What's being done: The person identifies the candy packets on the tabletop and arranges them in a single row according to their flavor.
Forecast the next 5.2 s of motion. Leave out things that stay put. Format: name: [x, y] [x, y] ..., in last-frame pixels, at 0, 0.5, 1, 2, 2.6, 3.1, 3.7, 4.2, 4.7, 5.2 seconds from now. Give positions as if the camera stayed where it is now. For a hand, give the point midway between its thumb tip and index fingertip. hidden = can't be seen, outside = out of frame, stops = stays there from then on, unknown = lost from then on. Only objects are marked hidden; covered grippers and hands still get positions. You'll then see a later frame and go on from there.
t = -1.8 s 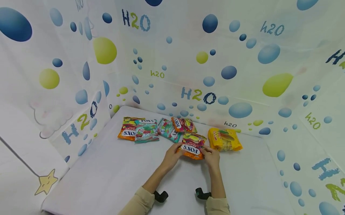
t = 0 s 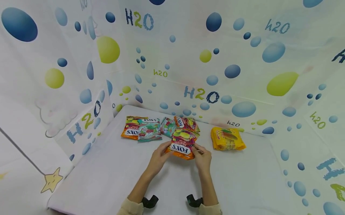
orange Fox's Fruits candy packet: [183, 144] [177, 145] [173, 146] [161, 149] [152, 151] [144, 153] [134, 156] [128, 156] [123, 157] [122, 157]
left hand: [168, 146] [163, 147] [158, 148] [145, 152] [135, 154] [127, 155] [118, 157] [109, 157] [105, 157] [104, 158]
right hand: [190, 145] [184, 146] [180, 147] [168, 150] [159, 153] [150, 153] [140, 155] [134, 157] [129, 158] [128, 158]

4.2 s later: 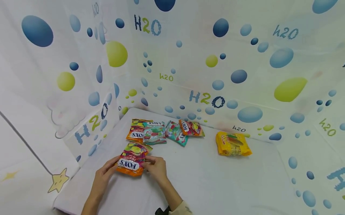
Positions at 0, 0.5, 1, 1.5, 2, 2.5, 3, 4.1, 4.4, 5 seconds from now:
left hand: [115, 159] [110, 159] [109, 160] [111, 161] [111, 161] [111, 157] [116, 149] [128, 139] [130, 137] [128, 136]
right hand: [139, 160] [133, 161] [133, 161] [133, 163] [134, 164] [137, 161] [135, 151] [130, 143] [131, 142] [134, 139]

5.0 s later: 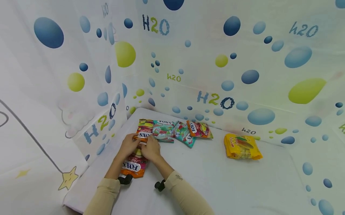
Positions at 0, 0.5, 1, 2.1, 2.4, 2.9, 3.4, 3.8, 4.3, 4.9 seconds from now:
orange Fox's Fruits candy packet: [145, 130] [145, 131] [142, 132] [134, 134] [134, 132] [139, 132] [146, 135] [152, 139] [158, 146] [161, 151]
left hand: [135, 136] [134, 135] [128, 132] [118, 133] [117, 132] [120, 133] [127, 137] [132, 141] [139, 147] [141, 153]
right hand: [141, 140] [142, 140] [145, 138] [139, 138] [140, 136] [144, 138] [152, 142] [159, 142] [165, 148] [169, 154]

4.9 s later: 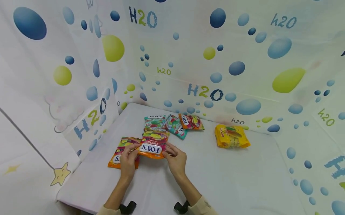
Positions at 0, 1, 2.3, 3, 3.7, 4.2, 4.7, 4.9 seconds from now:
orange Fox's Fruits candy packet: [153, 144] [158, 153] [154, 152] [159, 150] [150, 142] stops
left hand: [134, 147] [136, 154] [137, 160] [138, 160] [152, 144] [163, 134] [175, 130] [177, 128]
right hand: [161, 147] [162, 155] [159, 160] [160, 161] [181, 143] [196, 133] [200, 121] [198, 119]

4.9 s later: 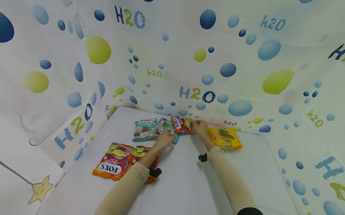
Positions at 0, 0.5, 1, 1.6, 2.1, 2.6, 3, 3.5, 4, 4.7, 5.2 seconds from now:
orange Fox's Fruits candy packet: [183, 125] [183, 125] [184, 125] [185, 126] [185, 126] [183, 127] [181, 129] [180, 132] [176, 137] [176, 151] [174, 159]
left hand: [169, 132] [173, 128] [174, 130] [173, 131] [171, 131] [168, 129] [165, 129] [161, 129] [159, 127] [161, 136] [161, 143]
right hand: [191, 122] [191, 118] [191, 119] [192, 120] [190, 120] [190, 123] [190, 126] [189, 134] [185, 143] [182, 158] [181, 168]

